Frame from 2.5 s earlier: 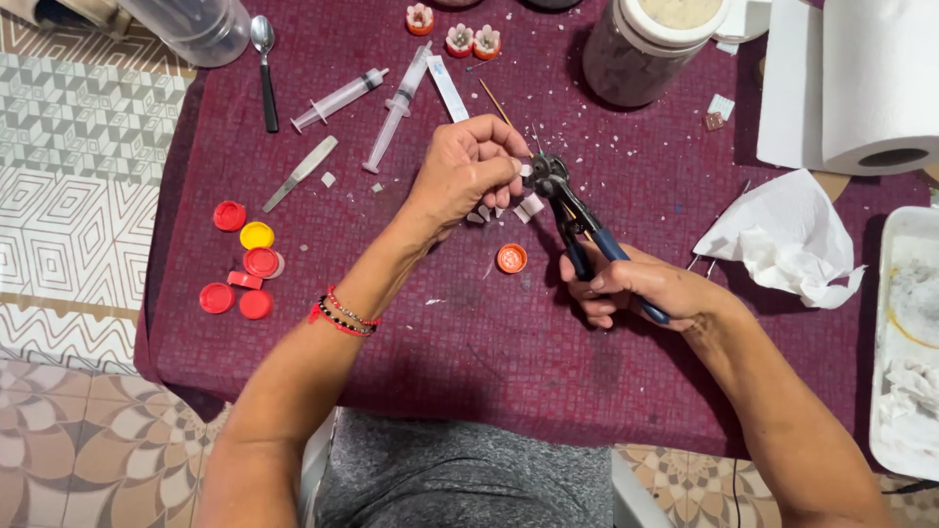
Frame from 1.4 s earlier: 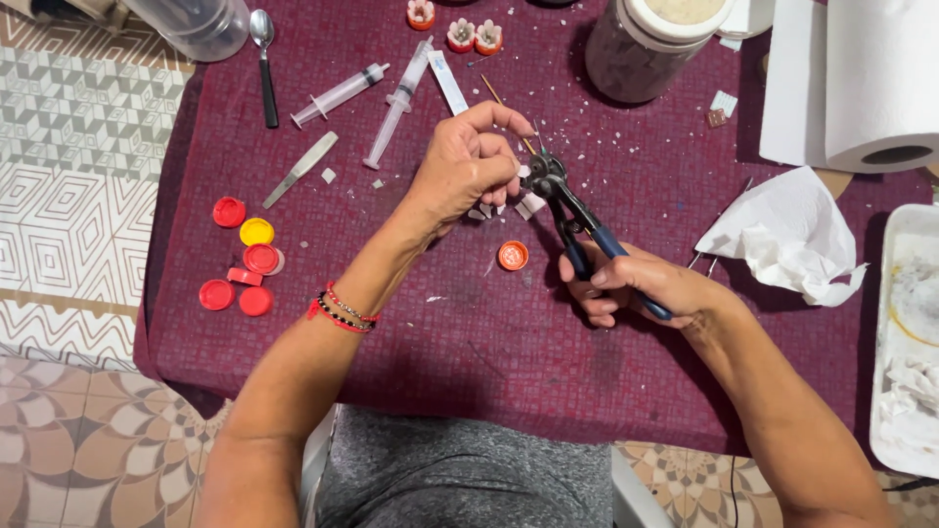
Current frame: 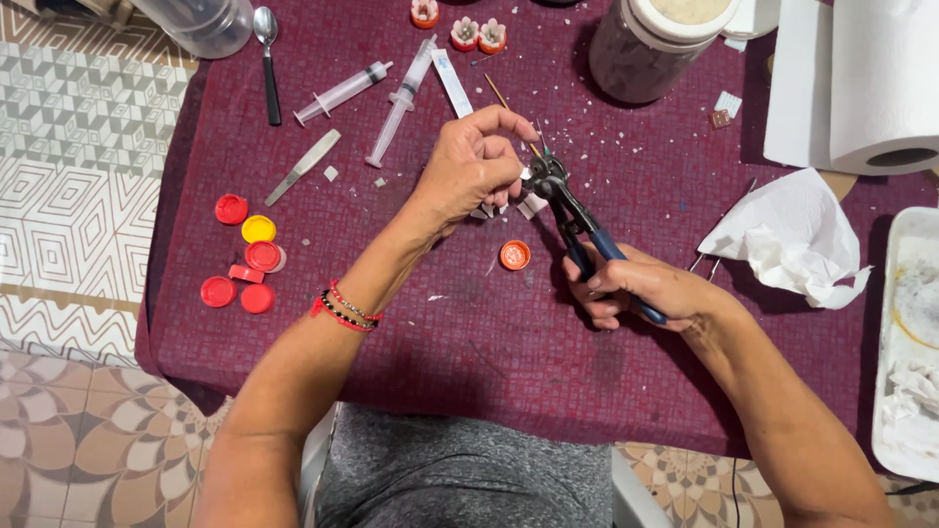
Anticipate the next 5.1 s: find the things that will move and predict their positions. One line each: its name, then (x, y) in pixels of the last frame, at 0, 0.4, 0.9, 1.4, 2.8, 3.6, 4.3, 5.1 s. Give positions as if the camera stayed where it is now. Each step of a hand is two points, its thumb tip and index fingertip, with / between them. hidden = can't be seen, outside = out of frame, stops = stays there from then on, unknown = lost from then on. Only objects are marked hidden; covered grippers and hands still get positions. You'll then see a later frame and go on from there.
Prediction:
blue-handled mosaic tile nippers: (580, 220) (580, 217) (597, 194) (590, 208) (584, 211) (584, 210) (594, 197) (588, 205)
small pale pink tile piece: (525, 173) (527, 167) (525, 146) (537, 159) (536, 163) (535, 159) (533, 151) (539, 157)
left hand: (513, 173)/(532, 136) (514, 168)/(534, 130) (527, 152)/(537, 131) (535, 165)/(534, 151) (536, 168)/(535, 156) (535, 164)/(533, 152) (539, 162)/(534, 134) (541, 170)/(537, 145)
right hand: (588, 286)/(572, 279) (588, 283)/(578, 279) (607, 266)/(586, 256) (606, 282)/(578, 269) (595, 284)/(575, 271) (586, 284)/(574, 274) (600, 269)/(581, 259) (597, 280)/(577, 268)

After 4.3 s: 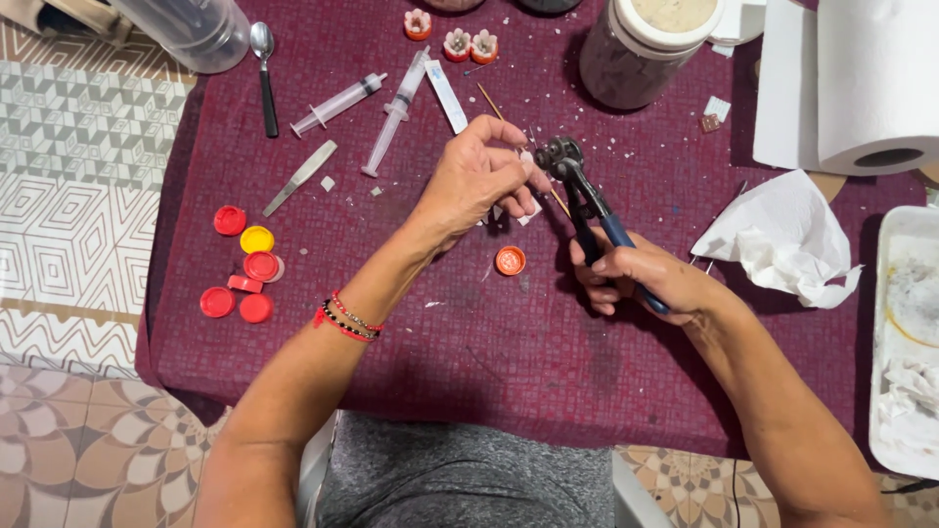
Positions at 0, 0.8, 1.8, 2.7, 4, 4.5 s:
left hand: (532, 169)/(527, 141) (534, 177)/(531, 152) (540, 180)/(536, 158) stops
right hand: (594, 273)/(576, 264) (591, 283)/(572, 272) (595, 295)/(572, 278) (587, 301)/(572, 288) stops

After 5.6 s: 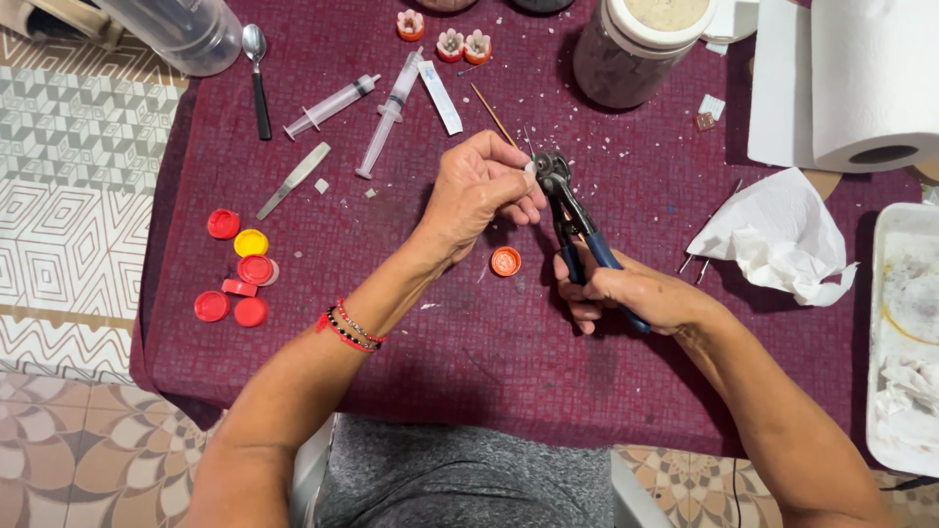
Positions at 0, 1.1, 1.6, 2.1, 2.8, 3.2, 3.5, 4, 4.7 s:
blue-handled mosaic tile nippers: (571, 220) (569, 223) (567, 217) (589, 201) (591, 197) (587, 201) (576, 211) (568, 224) (566, 227)
left hand: (531, 180)/(528, 160) (532, 182)/(528, 163) (530, 181)/(526, 160) (537, 163)/(534, 147) (525, 155)/(531, 136) (522, 159)/(526, 144) (520, 175)/(522, 156) (511, 183)/(518, 169) (508, 183)/(517, 171)
right hand: (582, 298)/(561, 286) (573, 296)/(555, 287) (569, 291)/(562, 287) (586, 281)/(570, 268) (589, 273)/(573, 260) (588, 276)/(568, 263) (587, 288)/(565, 274) (589, 299)/(561, 288) (581, 300)/(561, 290)

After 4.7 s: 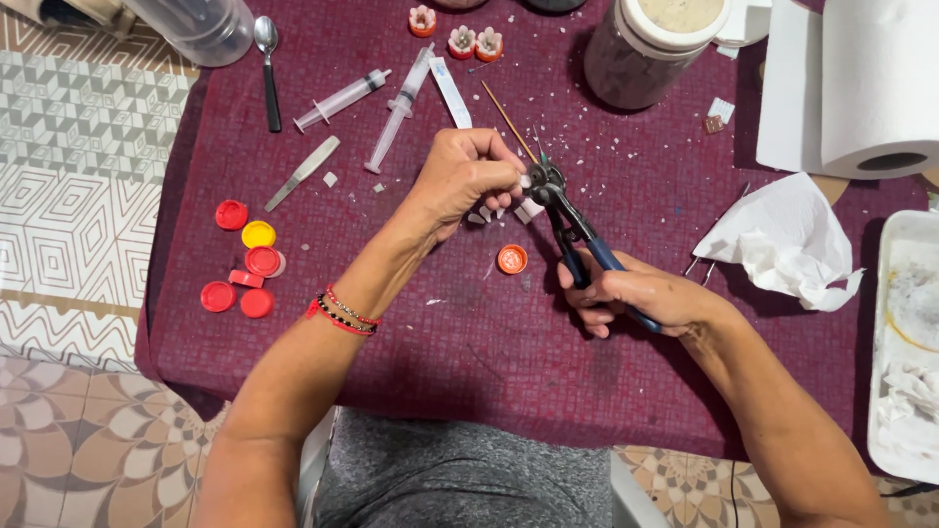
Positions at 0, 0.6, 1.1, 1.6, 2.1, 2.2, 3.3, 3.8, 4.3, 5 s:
blue-handled mosaic tile nippers: (574, 227) (596, 201) (601, 194) (597, 197) (595, 199) (595, 200) (594, 202) (593, 204) (588, 205) (582, 217)
small pale pink tile piece: (525, 180) (533, 170) (541, 158) (536, 148) (533, 157) (533, 155) (531, 148) (531, 154) (523, 162) (530, 163)
left hand: (516, 182)/(525, 170) (532, 174)/(542, 146) (534, 165)/(540, 143) (536, 152)/(544, 126) (532, 171)/(537, 127) (531, 171)/(540, 138) (516, 147)/(536, 132) (528, 149)/(532, 141) (523, 153)/(521, 147) (527, 156)/(535, 149)
right hand: (586, 300)/(567, 290) (604, 274)/(584, 266) (602, 265)/(582, 255) (596, 268)/(576, 257) (596, 269)/(577, 256) (596, 270)/(577, 257) (593, 270)/(572, 259) (592, 271)/(569, 259) (597, 279)/(577, 264) (592, 293)/(573, 278)

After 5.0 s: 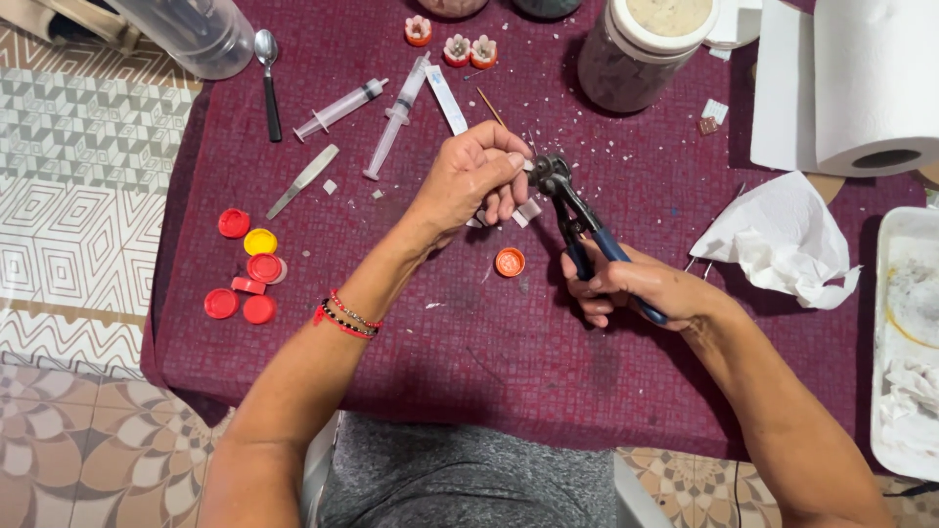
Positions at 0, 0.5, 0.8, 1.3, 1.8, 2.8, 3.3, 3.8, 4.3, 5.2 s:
blue-handled mosaic tile nippers: (578, 219) (576, 220) (576, 219) (573, 220) (571, 222) (571, 222) (573, 220) (572, 221) (570, 221) (605, 188)
left hand: (523, 159)/(531, 153) (524, 163)/(529, 158) (523, 162)/(528, 158) (522, 164)/(528, 161) (519, 167)/(527, 161) (520, 165)/(526, 160) (521, 162)/(526, 159) (522, 163)/(528, 158) (520, 165)/(528, 159) (474, 178)/(481, 182)
right hand: (590, 294)/(571, 279) (588, 292)/(570, 279) (588, 291)/(568, 280) (583, 294)/(569, 283) (579, 293)/(572, 286) (581, 294)/(566, 285) (587, 292)/(565, 280) (583, 291)/(567, 282) (576, 293)/(568, 287) (603, 261)/(586, 248)

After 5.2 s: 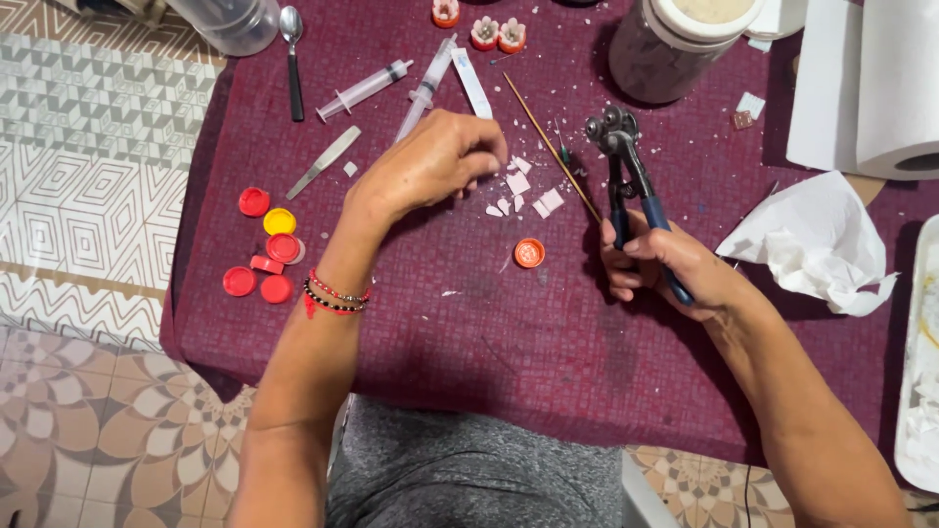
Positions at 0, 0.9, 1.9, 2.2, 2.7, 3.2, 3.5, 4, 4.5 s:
blue-handled mosaic tile nippers: (631, 179) (626, 183) (617, 192) (618, 190) (616, 194) (602, 207) (601, 207) (596, 210) (593, 214)
small pale pink tile piece: (519, 164) hidden (534, 148) (543, 153) (545, 152) (557, 163) (555, 166) (555, 167) (555, 174)
left hand: (495, 164)/(502, 168) (525, 167)/(532, 164) (542, 160)/(545, 103) (549, 165)/(557, 145) (553, 155)/(555, 142) (563, 164)/(556, 150) (560, 165)/(554, 151) stops
right hand: (625, 255)/(607, 241) (621, 261)/(604, 247) (616, 263)/(596, 255) (613, 263)/(596, 255) (613, 268)/(598, 259) (603, 280)/(596, 275) (607, 283)/(594, 273) (598, 285)/(584, 274) (593, 291)/(583, 278)

